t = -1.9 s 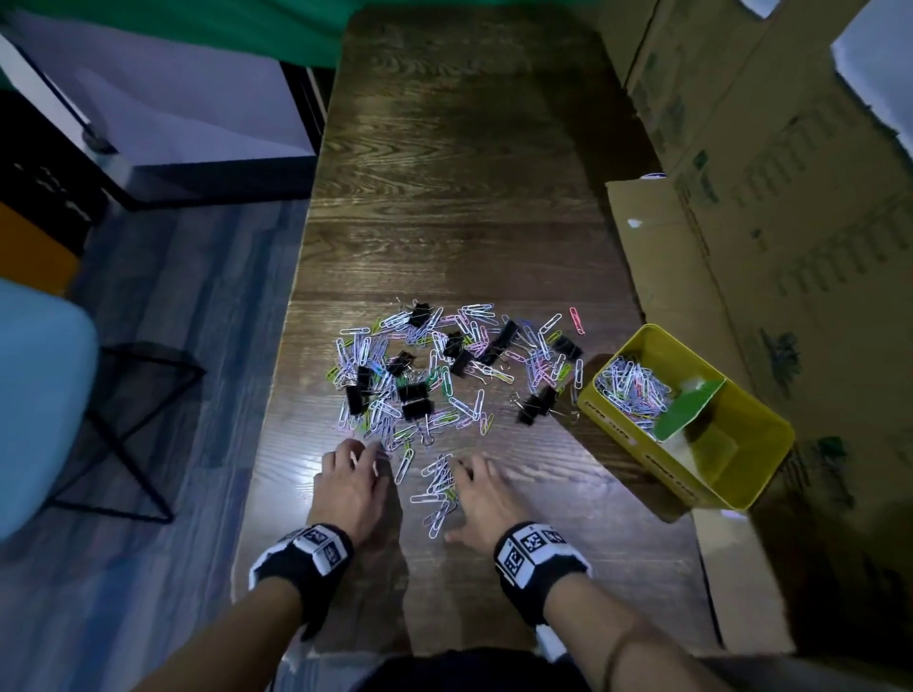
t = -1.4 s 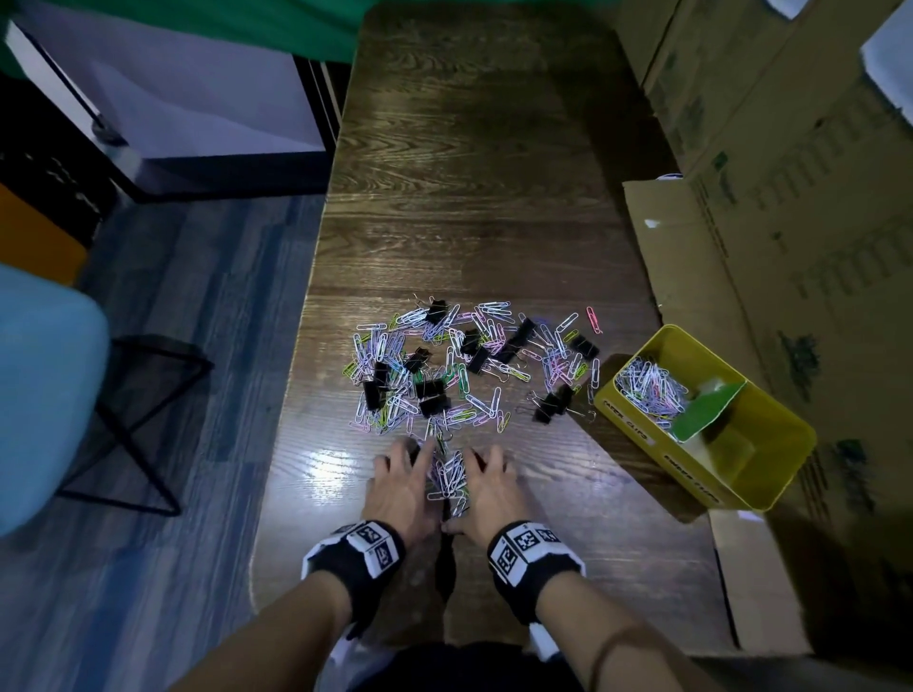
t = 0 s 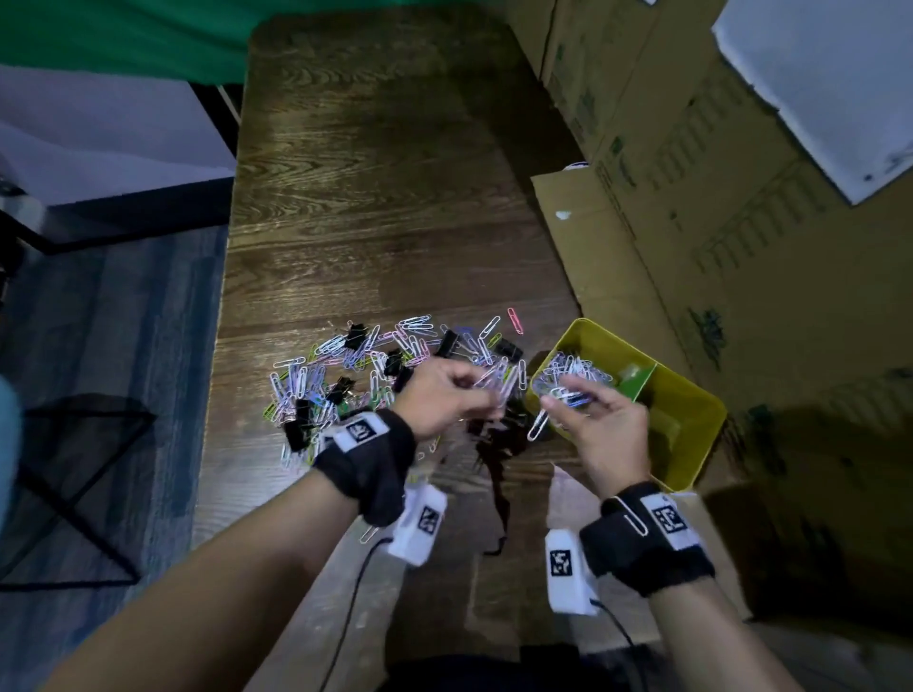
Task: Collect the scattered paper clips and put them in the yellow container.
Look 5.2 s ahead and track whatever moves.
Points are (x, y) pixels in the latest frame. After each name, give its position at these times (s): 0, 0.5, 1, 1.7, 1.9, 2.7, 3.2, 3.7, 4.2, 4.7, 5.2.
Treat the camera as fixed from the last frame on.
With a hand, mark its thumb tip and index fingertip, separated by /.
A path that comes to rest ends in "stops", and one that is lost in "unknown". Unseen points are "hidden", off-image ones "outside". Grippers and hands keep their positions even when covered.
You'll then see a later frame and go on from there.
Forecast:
bunch of colored paper clips: (535, 391) (587, 366) hidden hidden hidden hidden hidden hidden hidden hidden hidden
bunch of colored paper clips: hidden hidden (400, 451) (389, 488) (387, 491) (393, 514) (403, 503) (452, 413) (605, 344) (566, 371) hidden
left hand: (499, 402)/(499, 400) (572, 383)/(581, 369) (366, 426)/(380, 421) (368, 503)/(377, 473) (368, 487)/(367, 457) (382, 534)/(388, 507) (360, 510)/(381, 495) (399, 437)/(404, 416) (584, 384)/(581, 369) (434, 413)/(438, 416) (355, 542)/(378, 503)
right hand: (541, 401)/(554, 383) (591, 362)/(603, 342) (501, 382)/(489, 368) (410, 505)/(403, 448) (395, 529)/(397, 461) (413, 525)/(402, 510) (420, 503)/(417, 481) (476, 437)/(483, 408) (607, 352)/(626, 331) (550, 376)/(566, 352) (424, 545)/(430, 488)

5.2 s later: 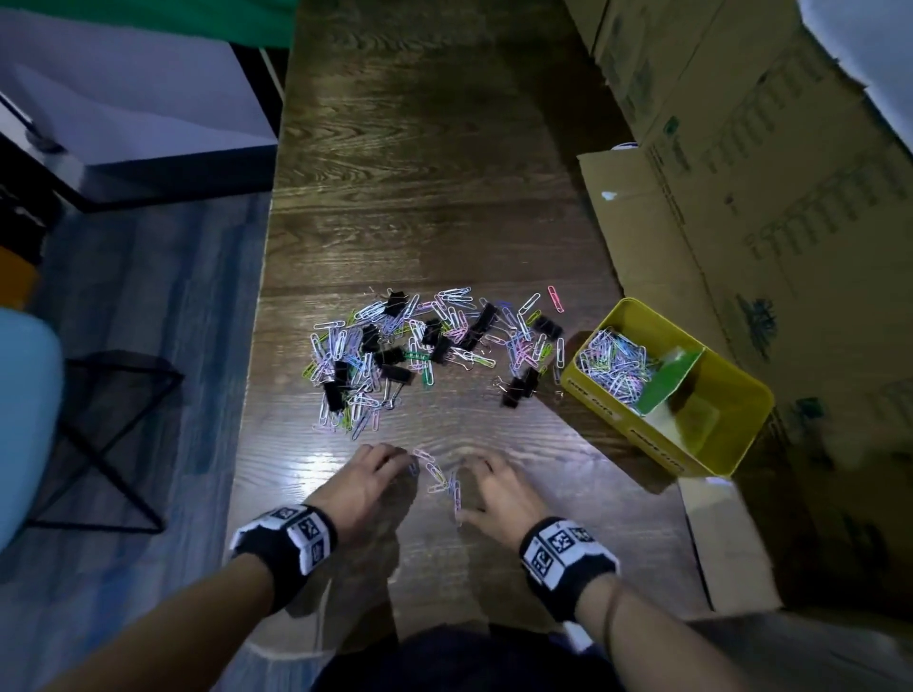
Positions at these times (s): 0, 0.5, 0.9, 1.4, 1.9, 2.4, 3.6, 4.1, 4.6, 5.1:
small bunch of paper clips: (435, 475) (435, 481) (435, 485) (435, 483) (430, 483) (428, 482) (451, 485) (435, 478) (399, 467) (418, 468)
left hand: (389, 502)/(412, 466) (402, 508)/(422, 482) (403, 476)/(411, 455) (392, 477)/(403, 466) (403, 489)/(406, 481) (397, 473)/(398, 469) (418, 513)/(422, 513) (395, 475)/(394, 479) (382, 419)/(371, 446) (393, 463)/(394, 457)
right hand: (456, 510)/(463, 456) (449, 488)/(442, 477) (462, 495)/(463, 492) (461, 478)/(451, 475) (444, 505)/(445, 472) (458, 484)/(454, 474) (463, 490)/(475, 482) (472, 472)/(465, 481) (416, 488)/(423, 480) (446, 479)/(436, 482)

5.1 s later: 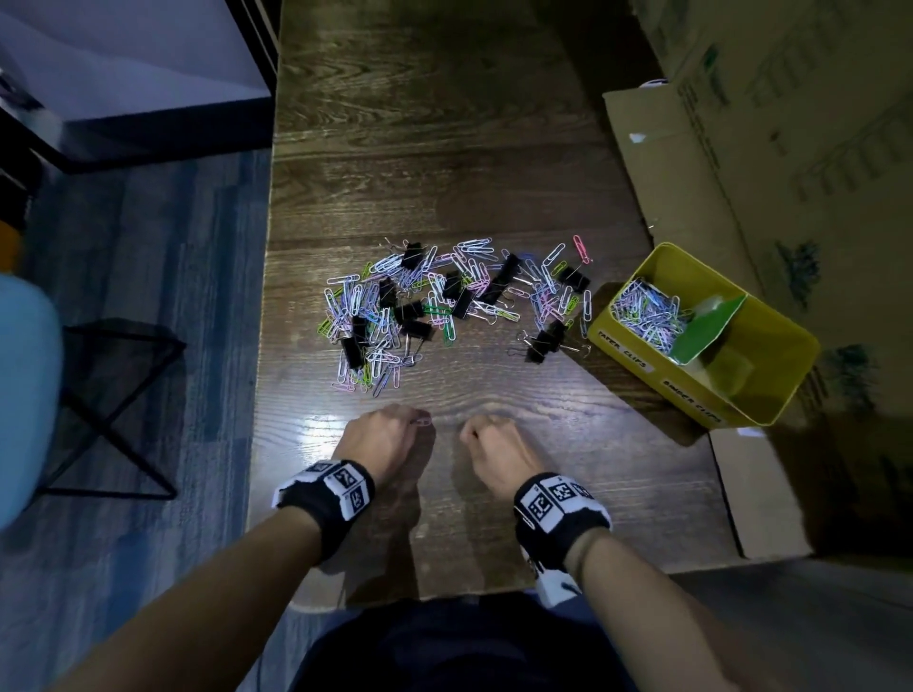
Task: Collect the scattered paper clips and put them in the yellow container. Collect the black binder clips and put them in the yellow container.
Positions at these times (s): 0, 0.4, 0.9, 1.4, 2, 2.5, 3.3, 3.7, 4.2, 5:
small bunch of paper clips: (445, 424) (582, 335) (670, 294) hidden hidden hidden hidden hidden hidden hidden
bunch of colored paper clips: hidden hidden (374, 338) (374, 338) (374, 338) (374, 338) (393, 355) (394, 386) (384, 379) (416, 407)
black binder clip: (352, 354) (352, 354) (352, 354) (352, 354) (359, 352) (327, 248) (345, 237) stops
black binder clip: (359, 330) (359, 330) (359, 330) (359, 330) (355, 328) (333, 252) (366, 242) stops
black binder clip: (418, 330) (418, 330) (418, 330) (419, 328) (424, 329) hidden hidden hidden (479, 331) (479, 331)
left hand: (419, 419)/(419, 414) (531, 349)/(531, 354) (672, 300)/(688, 292) (368, 353)/(365, 297) (362, 367)/(373, 341) (339, 262)/(335, 238) (394, 360)/(395, 322) (423, 335)/(427, 298) (364, 365)/(356, 333) (403, 415)/(407, 389)
right hand: (475, 435)/(464, 437) (625, 311)/(620, 304) (690, 259)/(686, 263) (426, 335)/(411, 317) (417, 337)/(410, 307) (437, 328)/(414, 268) (439, 323)/(440, 268) (452, 328)/(454, 274) (395, 354)/(395, 314) (414, 417)/(414, 386)

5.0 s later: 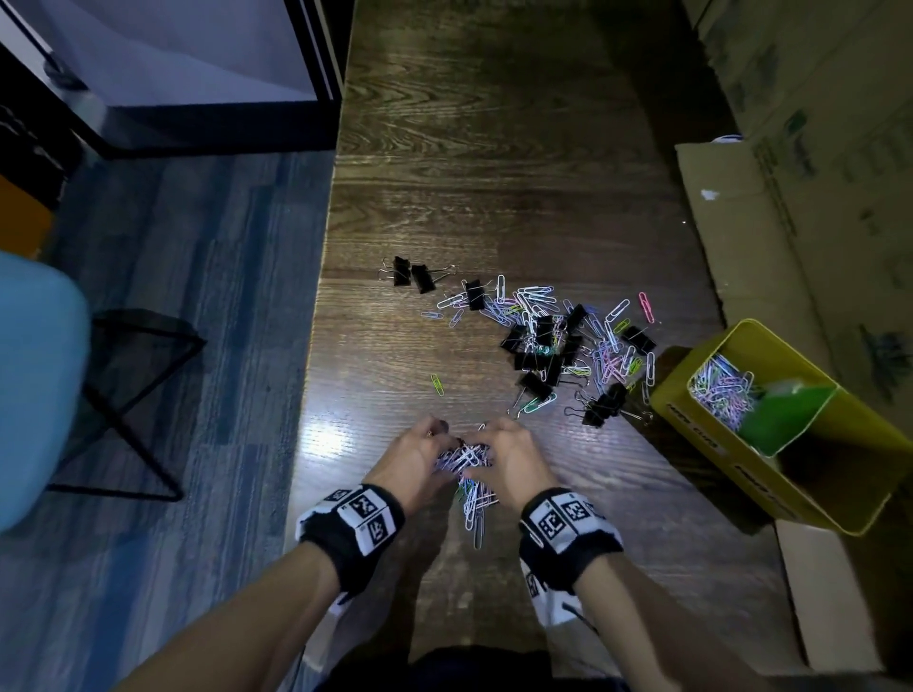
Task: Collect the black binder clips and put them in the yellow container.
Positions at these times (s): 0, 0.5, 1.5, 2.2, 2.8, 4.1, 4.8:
bunch of colored paper clips: (465, 462) (473, 447) (751, 371) hidden hidden hidden hidden
bunch of colored paper clips: hidden hidden hidden (480, 472) (467, 482) (710, 398) (746, 370)
left hand: (453, 472)/(458, 443) (441, 452)/(445, 438) (758, 392)/(756, 373) (461, 446)/(473, 422) (475, 518)/(447, 465) (660, 411)/(659, 398) (636, 340)/(652, 331)
right hand: (463, 474)/(463, 439) (518, 452)/(527, 433) (758, 375)/(768, 365) (578, 472)/(564, 451) (489, 529)/(470, 453) (733, 416)/(751, 397) (752, 378)/(766, 361)

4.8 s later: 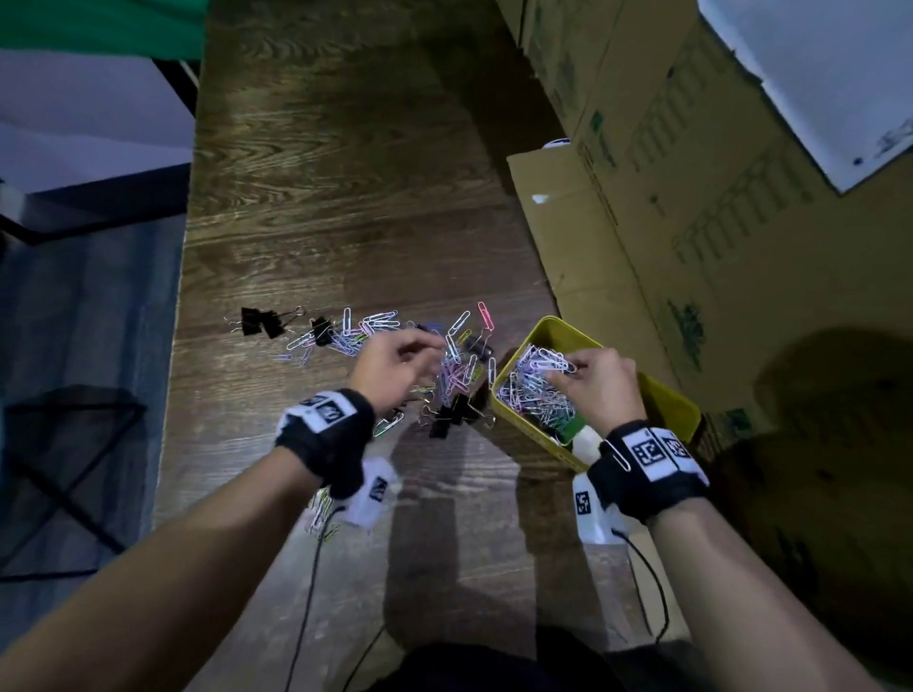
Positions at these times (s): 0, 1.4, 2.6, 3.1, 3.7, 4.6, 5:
bunch of colored paper clips: hidden (327, 507) (339, 505) (389, 434) (578, 361) hidden hidden
left hand: (433, 355)/(444, 345) (280, 536)/(282, 507) (322, 525)/(323, 512) (355, 457)/(352, 432) (556, 397)/(558, 370) (230, 532)/(236, 518) (314, 550)/(331, 518)
right hand: (546, 372)/(567, 352) (369, 509)/(338, 450) (354, 500)/(356, 490) (416, 439)/(416, 426) (588, 359)/(592, 350) (380, 477)/(375, 455) (374, 513)/(351, 487)

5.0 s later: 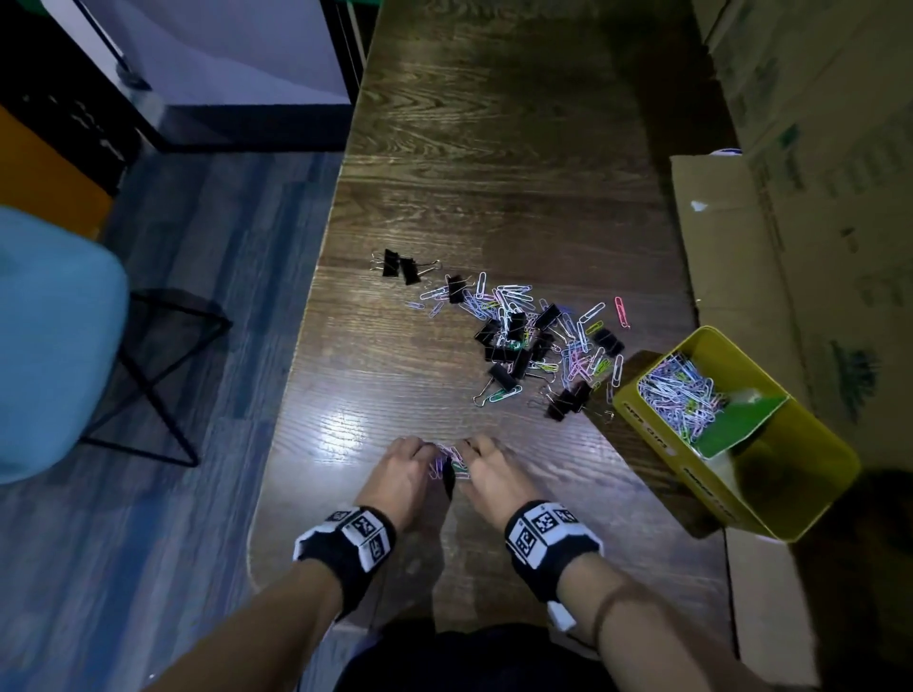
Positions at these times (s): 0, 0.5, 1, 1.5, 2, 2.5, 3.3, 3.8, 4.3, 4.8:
small bunch of paper clips: (449, 462) (454, 468) (455, 467) (472, 443) (712, 373) (718, 384) hidden hidden hidden hidden
black binder clip: (502, 377) (502, 377) (502, 377) (502, 377) (502, 377) (502, 377) (502, 377) (502, 377) (490, 378) (484, 394)
black binder clip: (498, 354) (498, 354) (498, 354) (498, 354) (498, 354) (498, 353) (498, 353) (439, 377) (409, 382) (409, 382)
black binder clip: (488, 332) (488, 332) (488, 332) (488, 332) (488, 332) (488, 333) (489, 335) (447, 354) (417, 364) (417, 364)
black binder clip: (521, 364) (521, 364) (521, 364) (521, 364) hidden hidden (531, 354) (540, 356) (529, 444) (532, 448)
left hand: (418, 492)/(438, 467) (428, 495)/(436, 480) (418, 497)/(433, 473) (445, 448)/(442, 460) (688, 378)/(680, 388) (625, 355)/(639, 352) (507, 369)/(508, 351) (446, 394)/(450, 378) (479, 391)/(483, 365) (471, 409)/(477, 393)
right hand: (479, 474)/(458, 443) (466, 469)/(460, 464) (489, 479)/(470, 460) (491, 453)/(489, 454) (722, 378)/(722, 372) (703, 382)/(703, 368) (540, 360)/(536, 341) (534, 359)/(540, 350) (510, 458)/(522, 441) (502, 377)/(513, 354)

